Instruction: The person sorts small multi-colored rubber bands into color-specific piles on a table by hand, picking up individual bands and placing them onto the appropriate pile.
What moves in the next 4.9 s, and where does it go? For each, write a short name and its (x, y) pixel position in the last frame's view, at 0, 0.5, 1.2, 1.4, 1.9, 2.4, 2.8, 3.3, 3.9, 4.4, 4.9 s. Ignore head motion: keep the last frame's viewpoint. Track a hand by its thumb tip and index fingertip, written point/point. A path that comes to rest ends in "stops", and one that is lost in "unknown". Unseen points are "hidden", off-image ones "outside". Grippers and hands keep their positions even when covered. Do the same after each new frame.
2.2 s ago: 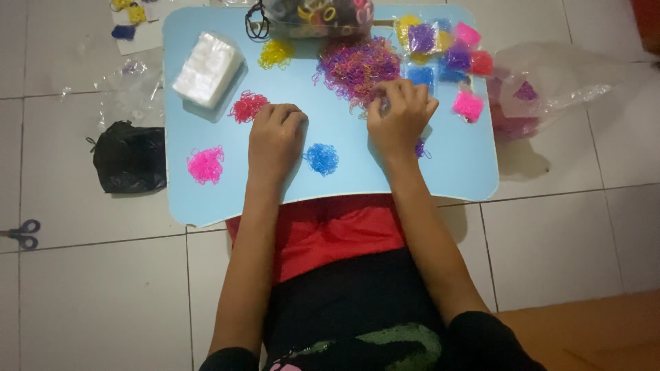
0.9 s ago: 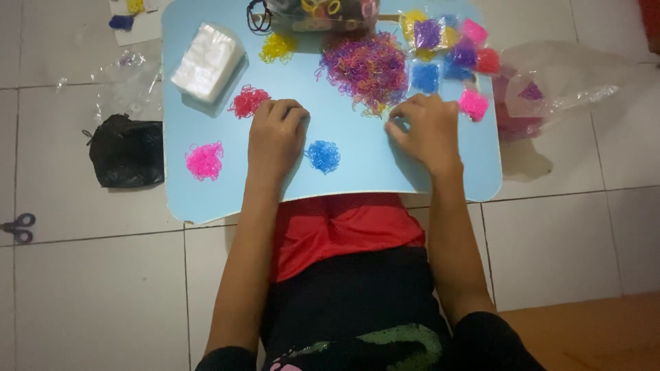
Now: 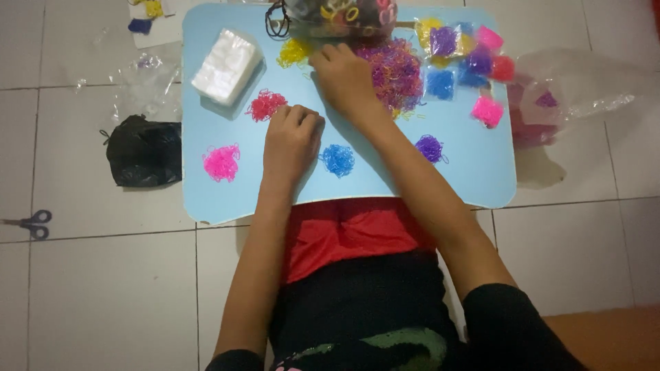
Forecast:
blue rubber band: hidden hidden hidden hidden (419, 103) (422, 107) (417, 109) (410, 115) hidden hidden hidden
right hand: (317, 71)/(317, 60) (326, 85)/(308, 62) (431, 109)/(431, 104) (426, 109)/(426, 104) (421, 104)/(423, 103) (425, 113)/(426, 111) (417, 116)/(420, 112) (414, 113)/(415, 114) (335, 159)/(341, 132) (316, 165)/(317, 152) (355, 142)/(350, 137)

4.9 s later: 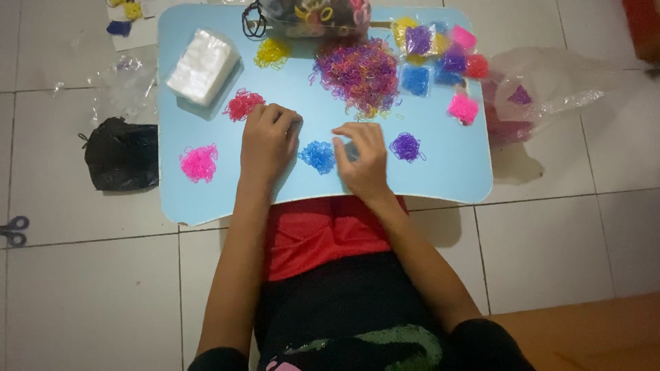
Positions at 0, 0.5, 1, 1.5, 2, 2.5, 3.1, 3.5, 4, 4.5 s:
pink rubber band: hidden hidden hidden (397, 104) (397, 104) (397, 104) (397, 104) (397, 104) (398, 105) (346, 121)
left hand: (294, 122)/(297, 118) (292, 121)/(297, 117) (292, 122)/(297, 118) (290, 124)/(295, 118) (290, 120)/(294, 116) (289, 120)/(294, 116) (301, 122)/(300, 117) (343, 179)/(337, 134) (332, 153)/(329, 133) (325, 140)/(325, 126)
right hand: (336, 137)/(331, 133) (412, 106)/(407, 96) (412, 110)/(413, 113) (407, 171)/(425, 127) (379, 147)/(396, 120) (375, 147)/(389, 127) (376, 147)/(388, 129) (395, 132)/(403, 117) (401, 109)/(408, 106) (347, 118)/(347, 119)

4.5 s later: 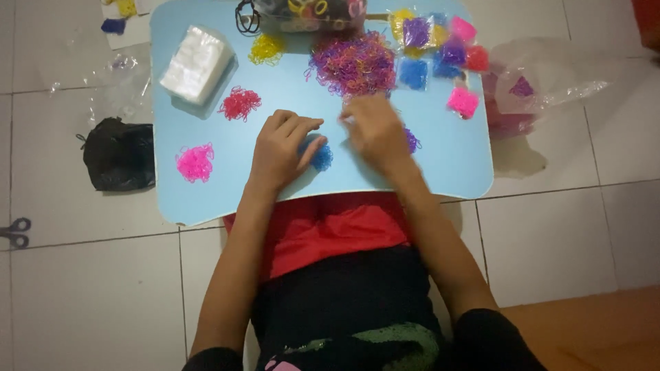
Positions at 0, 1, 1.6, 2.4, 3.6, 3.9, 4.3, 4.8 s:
left hand: (321, 138)/(321, 124) (211, 142)/(210, 144) (311, 131)/(310, 116) (326, 99)/(323, 90) (322, 100)/(321, 92) (322, 99)/(322, 92) (324, 99)/(323, 91) (336, 102)/(339, 95)
right hand: (343, 116)/(343, 116) (328, 116)/(330, 115) (369, 103)/(359, 102) (397, 107)/(393, 99) (396, 90)/(400, 82) (396, 87)/(397, 80) (399, 82)/(398, 81) (346, 98)/(350, 96)

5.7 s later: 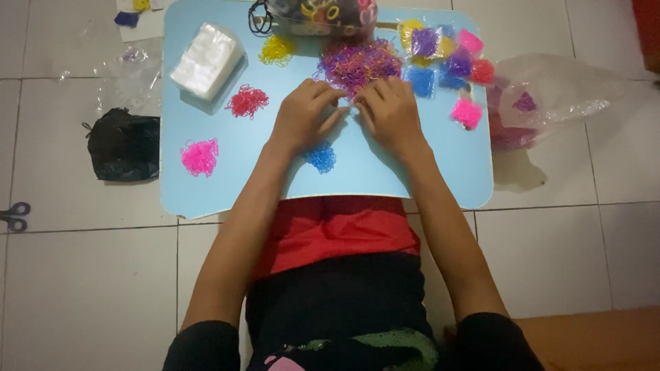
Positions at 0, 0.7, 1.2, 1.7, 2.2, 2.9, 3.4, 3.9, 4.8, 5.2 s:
left hand: (343, 108)/(342, 100) (325, 94)/(326, 83) (328, 94)/(330, 86) (327, 97)/(329, 87) (335, 96)/(334, 86) (329, 105)/(329, 79) (329, 106)/(333, 82) (332, 107)/(334, 87) (344, 124)/(339, 87) (342, 121)/(338, 84)
right hand: (354, 99)/(359, 99) (399, 87)/(399, 83) (398, 95)/(400, 89) (390, 96)/(397, 88) (391, 91)/(394, 86) (397, 103)/(390, 93) (369, 116)/(369, 108) (372, 114)/(372, 108) stops

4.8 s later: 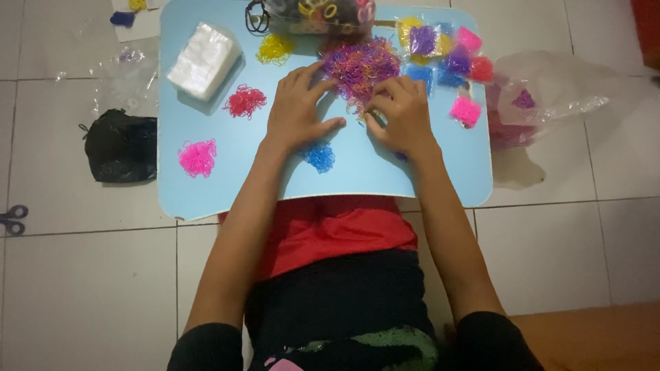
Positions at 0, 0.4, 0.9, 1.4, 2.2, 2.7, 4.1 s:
left hand: (342, 123)/(337, 85) (341, 120)/(336, 82) (340, 116)/(335, 84) (334, 116)/(335, 84) (343, 109)/(341, 107) (338, 99)/(338, 100) (351, 122)/(355, 109)
right hand: (369, 112)/(370, 109) (368, 113)/(373, 107) (366, 113)/(367, 108) (368, 110)/(370, 106) (352, 107)/(355, 105) (368, 95)/(371, 91) (388, 95)/(386, 88)

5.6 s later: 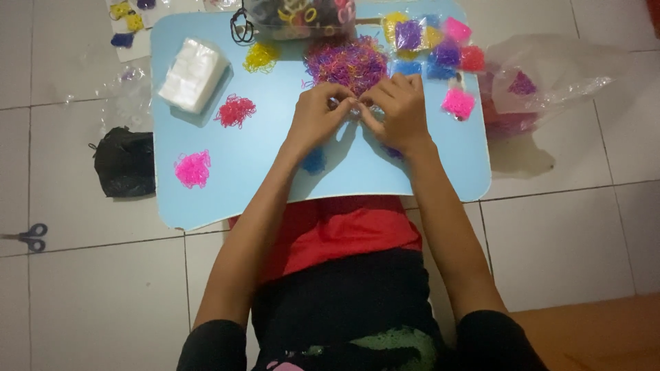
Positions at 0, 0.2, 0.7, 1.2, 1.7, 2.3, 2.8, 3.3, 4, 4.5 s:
yellow rubber band: (356, 105) (356, 107) (260, 52) hidden hidden hidden hidden hidden hidden hidden
purple rubber band: hidden hidden hidden hidden hidden hidden hidden hidden (328, 119) (316, 130)
left hand: (350, 102)/(352, 100) (353, 104)/(352, 104) (255, 54)/(254, 54) (289, 88)/(288, 76) (327, 148)/(319, 126) (336, 156)/(324, 132) (336, 157)/(325, 133) (335, 156)/(324, 132) (334, 156)/(322, 132) (315, 136)/(314, 127)
right hand: (359, 102)/(364, 100) (360, 102)/(364, 101) (362, 98)/(366, 94) (369, 93)/(372, 91) (373, 94)/(372, 93) (338, 107)/(341, 104) (339, 114)/(340, 111) (339, 109)/(340, 109) (341, 108)/(346, 107) (318, 124)/(322, 133)

